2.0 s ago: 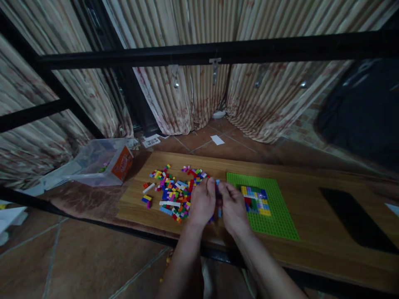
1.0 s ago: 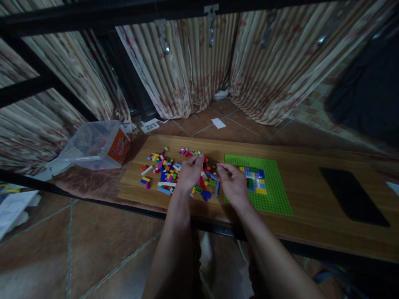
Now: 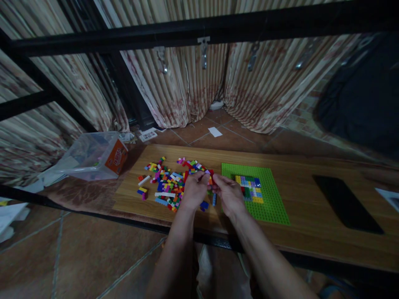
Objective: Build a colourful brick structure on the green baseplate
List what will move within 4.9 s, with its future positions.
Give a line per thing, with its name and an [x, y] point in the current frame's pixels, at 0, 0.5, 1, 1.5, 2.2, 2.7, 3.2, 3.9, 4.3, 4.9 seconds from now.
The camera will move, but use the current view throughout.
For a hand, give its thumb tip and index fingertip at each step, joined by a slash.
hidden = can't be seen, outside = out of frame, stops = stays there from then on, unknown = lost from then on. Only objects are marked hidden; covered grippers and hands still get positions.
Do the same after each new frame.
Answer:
small orange brick: [210, 180] [207, 180] [206, 179] [208, 180] [223, 178] [300, 178] [238, 177] [256, 187] stops
left hand: [209, 175]/[211, 181] [200, 178]/[202, 178] [205, 177]/[205, 173] [210, 176]/[208, 183] [201, 171]/[200, 172] [195, 172]/[195, 169] [208, 171]/[206, 169] [238, 189]/[240, 183] [240, 190]/[242, 184] [241, 192]/[244, 187]
right hand: [214, 174]/[212, 177] [211, 185]/[208, 179] [205, 184]/[204, 178] [207, 184]/[205, 178] [224, 178]/[223, 172] [302, 178]/[303, 175] [238, 180]/[235, 172] [257, 188]/[254, 184] [254, 188]/[253, 183] [256, 187]/[253, 187]

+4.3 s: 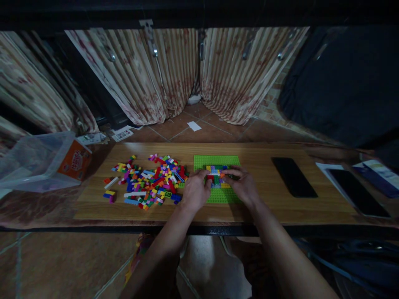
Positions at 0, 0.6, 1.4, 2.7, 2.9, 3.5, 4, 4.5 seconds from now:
long light blue brick: hidden hidden hidden [184, 183] [187, 180] [225, 172] [224, 181] [224, 183]
left hand: [209, 180]/[211, 174] [210, 182]/[213, 177] [197, 175]/[202, 167] [175, 169]/[177, 171] [188, 176]/[189, 178] [200, 177]/[201, 179] [201, 179]/[203, 180] [203, 181]/[206, 182]
right hand: [222, 177]/[222, 172] [224, 175]/[222, 176] [236, 172]/[232, 169] [190, 187]/[186, 179] [192, 185]/[188, 175] [229, 177]/[228, 176] [233, 181]/[228, 181] [231, 183]/[227, 183]

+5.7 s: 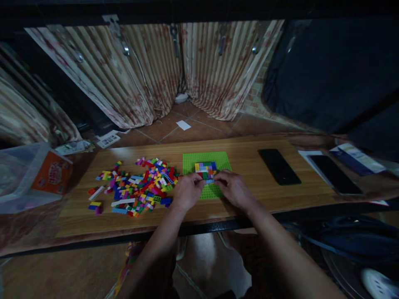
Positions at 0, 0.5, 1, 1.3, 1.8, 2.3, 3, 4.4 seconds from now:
red brick: hidden hidden hidden hidden hidden hidden [170, 175] [223, 164]
left hand: [204, 182]/[204, 184] [203, 181]/[204, 184] [204, 182]/[204, 184] [203, 182]/[204, 185] [189, 171]/[189, 181] [137, 160]/[145, 164] [143, 163]/[147, 164] [197, 171]/[198, 174]
right hand: [216, 182]/[212, 183] [218, 177]/[215, 179] [216, 178]/[215, 181] [216, 179]/[215, 182] [230, 164]/[229, 169] [192, 184]/[188, 185] [169, 180]/[163, 170] [220, 168]/[221, 162]

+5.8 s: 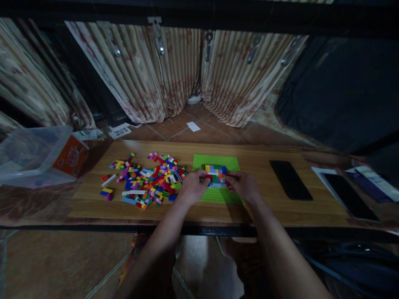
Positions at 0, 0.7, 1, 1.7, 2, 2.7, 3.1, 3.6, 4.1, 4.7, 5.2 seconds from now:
tiny orange-red brick: hidden hidden hidden hidden hidden hidden hidden hidden [171, 185] [189, 174] [209, 174]
left hand: [208, 180]/[210, 177] [207, 181]/[210, 177] [206, 182]/[210, 177] [197, 175]/[201, 171] [165, 170]/[170, 167] [170, 175]/[178, 171] [154, 163]/[156, 160] [152, 164]/[155, 161] [152, 163]/[155, 161] [190, 173]/[193, 177] [205, 173]/[206, 179]
right hand: [225, 177]/[225, 176] [224, 177]/[224, 178] [224, 177]/[223, 179] [231, 172]/[230, 178] [232, 170]/[230, 172] [191, 182]/[186, 178] [182, 188]/[174, 189] [178, 189]/[170, 188] [174, 188]/[170, 189] [191, 176]/[186, 176] [213, 175]/[210, 174]

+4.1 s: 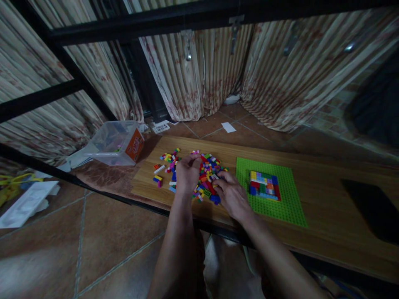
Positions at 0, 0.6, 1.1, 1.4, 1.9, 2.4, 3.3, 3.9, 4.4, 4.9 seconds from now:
tiny orange-red brick: [213, 183] [237, 175] [260, 179] [276, 185] [270, 185] [272, 186] [273, 184] hidden hidden hidden
left hand: [201, 159]/[203, 157] [238, 175]/[240, 180] [255, 177]/[254, 184] [253, 181]/[256, 186] [254, 185]/[255, 189] [253, 187]/[255, 190] [252, 188]/[255, 190] [228, 173]/[232, 174] [207, 182]/[211, 181] [210, 179]/[209, 178]
right hand: [217, 187]/[211, 187] [240, 178]/[234, 177] [265, 181]/[260, 180] [282, 185]/[275, 186] [279, 185]/[274, 186] [277, 185]/[272, 187] [277, 181]/[274, 184] [277, 182]/[275, 184] [262, 182]/[257, 180] [262, 182]/[256, 180]

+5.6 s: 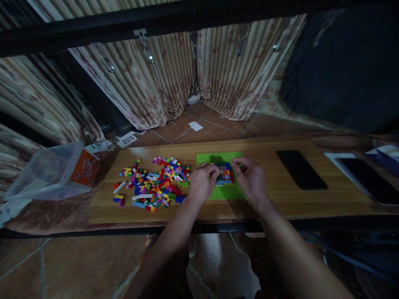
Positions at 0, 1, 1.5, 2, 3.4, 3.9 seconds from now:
left hand: [218, 172]/[221, 173] [219, 171]/[219, 173] [219, 172]/[219, 172] [218, 170]/[220, 171] [207, 172]/[208, 164] [210, 177]/[216, 171]
right hand: [234, 163]/[229, 163] [228, 169]/[224, 171] [226, 174]/[223, 171] [227, 170]/[223, 169] [225, 168]/[220, 164] [221, 171]/[213, 164]

